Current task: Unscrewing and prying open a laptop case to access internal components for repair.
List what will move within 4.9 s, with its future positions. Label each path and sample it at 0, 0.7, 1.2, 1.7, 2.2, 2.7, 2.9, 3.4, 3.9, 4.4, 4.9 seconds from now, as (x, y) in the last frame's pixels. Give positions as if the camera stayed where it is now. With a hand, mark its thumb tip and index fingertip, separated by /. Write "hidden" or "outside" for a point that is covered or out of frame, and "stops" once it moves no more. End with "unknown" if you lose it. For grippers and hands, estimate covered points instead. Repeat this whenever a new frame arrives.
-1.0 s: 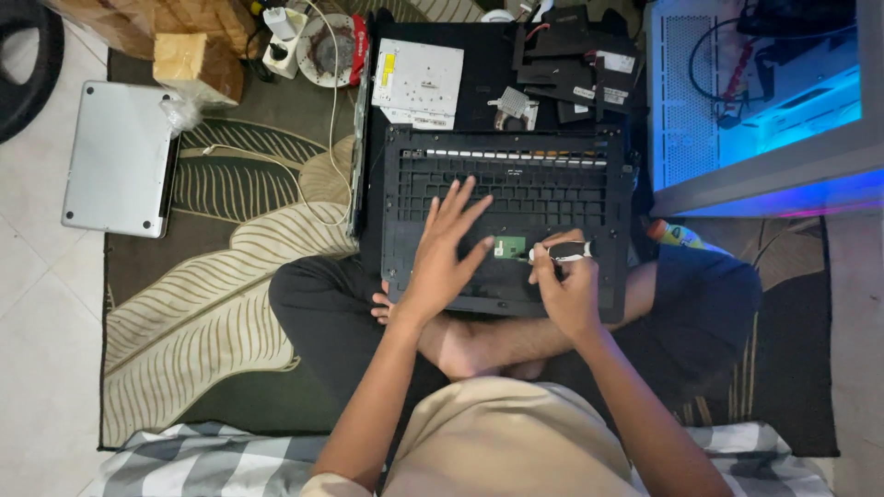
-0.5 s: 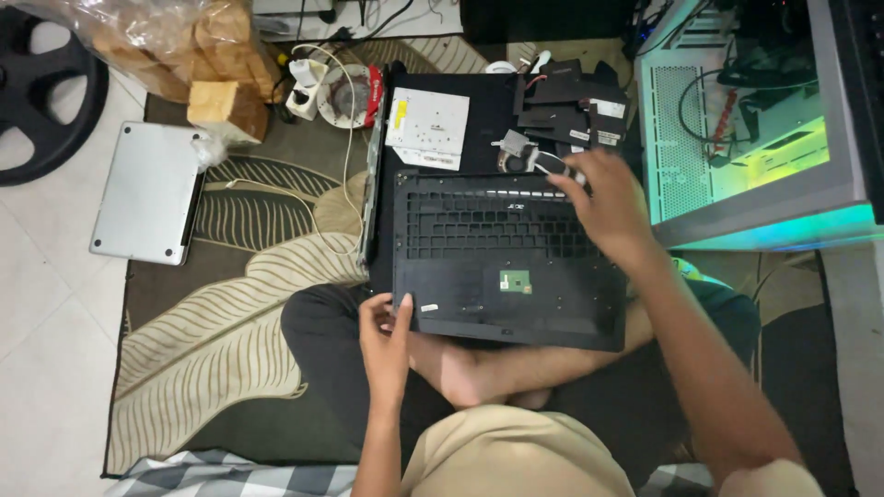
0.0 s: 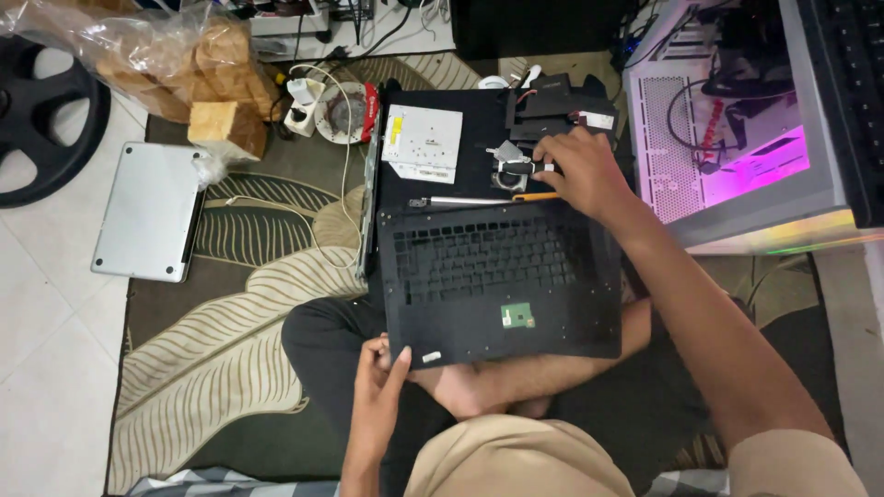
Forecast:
black laptop keyboard frame (palmrest): (500, 283) (468, 345) (447, 388) (495, 305) (516, 298) (502, 296) (503, 295) (498, 291) (499, 293) (500, 303) (492, 306)
black and white screwdriver: (528, 167) (524, 188) stops
orange-handled brush: (533, 197) (550, 194) (554, 196) (667, 214) (425, 340) (538, 295) (527, 326) (531, 342) (525, 345) (564, 292) (592, 248)
left hand: (404, 356)/(401, 346) (345, 395)/(360, 376) (315, 405)/(336, 395) (388, 365)/(403, 340) (399, 355)/(418, 328) (388, 355)/(401, 324) (388, 352)/(403, 322) (385, 351)/(392, 324) (383, 352)/(393, 324) (399, 358)/(403, 340) (374, 355)/(372, 338)
right hand: (542, 178)/(539, 160) (582, 197)/(572, 190) (592, 189)/(592, 185) (611, 237)/(617, 230) (439, 345)/(433, 342) (534, 316)/(524, 314) (533, 336)/(524, 331) (529, 342)/(524, 340) (529, 351)/(519, 345) (546, 321)/(544, 308) (595, 289)/(586, 262)

